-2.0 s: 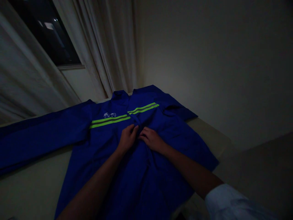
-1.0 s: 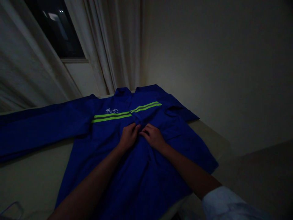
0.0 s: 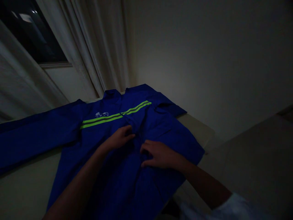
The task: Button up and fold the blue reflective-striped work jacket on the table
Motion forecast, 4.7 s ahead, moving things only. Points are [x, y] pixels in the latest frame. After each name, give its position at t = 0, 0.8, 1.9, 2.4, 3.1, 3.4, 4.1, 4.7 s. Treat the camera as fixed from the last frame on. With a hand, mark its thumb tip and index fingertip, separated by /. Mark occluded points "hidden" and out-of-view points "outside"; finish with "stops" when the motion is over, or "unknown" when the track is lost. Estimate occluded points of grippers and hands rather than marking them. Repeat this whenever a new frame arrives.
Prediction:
left hand: [138, 136]/[133, 136] [146, 147]/[138, 156] [147, 142]/[138, 149] [147, 141]/[140, 149] [148, 141]/[144, 148] [148, 141]/[144, 148] [147, 140]/[143, 148] [147, 139]/[141, 147]
right hand: [141, 162]/[140, 152] [143, 156]/[142, 156] [144, 151]/[144, 153] [144, 150]/[144, 152] [144, 150]/[145, 152] [144, 150]/[145, 152] stops

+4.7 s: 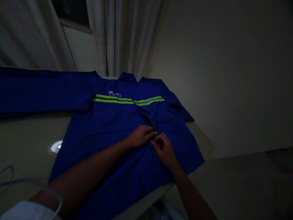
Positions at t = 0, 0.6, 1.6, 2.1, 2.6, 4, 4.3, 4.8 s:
left hand: [157, 133]/[149, 138] [158, 133]/[148, 137] [152, 139]/[149, 140] [144, 147]/[143, 146] [145, 148]/[144, 147] stops
right hand: [152, 140]/[154, 143] [152, 141]/[158, 143] [156, 140]/[161, 141] [152, 145]/[151, 143] [153, 149]/[153, 149] [154, 148]/[151, 151] [153, 148]/[152, 148] [152, 148]/[151, 147]

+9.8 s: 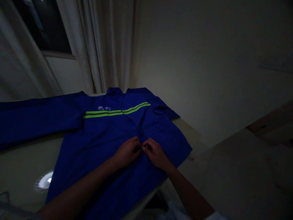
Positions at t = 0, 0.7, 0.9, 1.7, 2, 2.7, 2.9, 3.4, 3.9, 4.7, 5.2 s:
blue work jacket with reflective stripes: [125, 133] [126, 133] [126, 133] [125, 132] [126, 132] [127, 132] [128, 132] [131, 128] [129, 129] stops
left hand: [141, 150]/[140, 152] [140, 149]/[142, 150] [142, 148]/[142, 150] [141, 146]/[141, 149] [141, 145]/[140, 148] [141, 154]/[140, 155] [141, 153]/[142, 154] [137, 138]/[135, 141] [133, 134]/[133, 134] [130, 135]/[131, 135] [131, 136]/[130, 136]
right hand: [143, 147]/[142, 148] [145, 151]/[144, 145] [142, 154]/[143, 145] [142, 153]/[142, 154] [142, 153]/[141, 152] [149, 145]/[146, 147] [137, 137]/[139, 137] [137, 131]/[136, 132] [137, 131]/[137, 132] [135, 136]/[132, 134] [133, 134]/[132, 134]

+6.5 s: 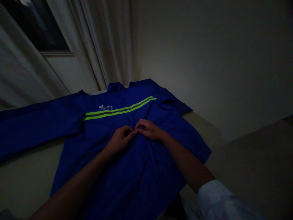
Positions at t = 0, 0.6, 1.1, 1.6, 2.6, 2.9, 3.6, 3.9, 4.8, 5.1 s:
right hand: [136, 131]/[136, 131] [135, 131]/[135, 131] [134, 132]/[136, 125] [132, 132]/[136, 127] [136, 133]/[137, 128] [138, 135]/[136, 132] [135, 131]/[135, 131] [134, 131]/[134, 131] [134, 132]/[136, 126] [139, 130]/[136, 126]

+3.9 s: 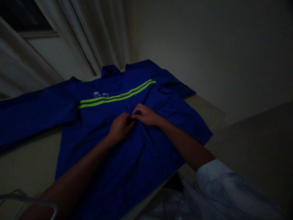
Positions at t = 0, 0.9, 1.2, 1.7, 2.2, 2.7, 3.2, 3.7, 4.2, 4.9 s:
left hand: [135, 121]/[131, 122] [135, 121]/[134, 123] [136, 122]/[135, 121] [130, 118]/[125, 107] [125, 105]/[127, 104] [124, 104]/[126, 104] [124, 103]/[125, 103] [124, 103]/[125, 103] [125, 102]/[125, 100] [125, 104]/[126, 104]
right hand: [133, 117]/[133, 117] [133, 119]/[134, 112] [138, 116]/[134, 113] [138, 112]/[135, 110] [126, 106]/[130, 103] [130, 104]/[129, 103] stops

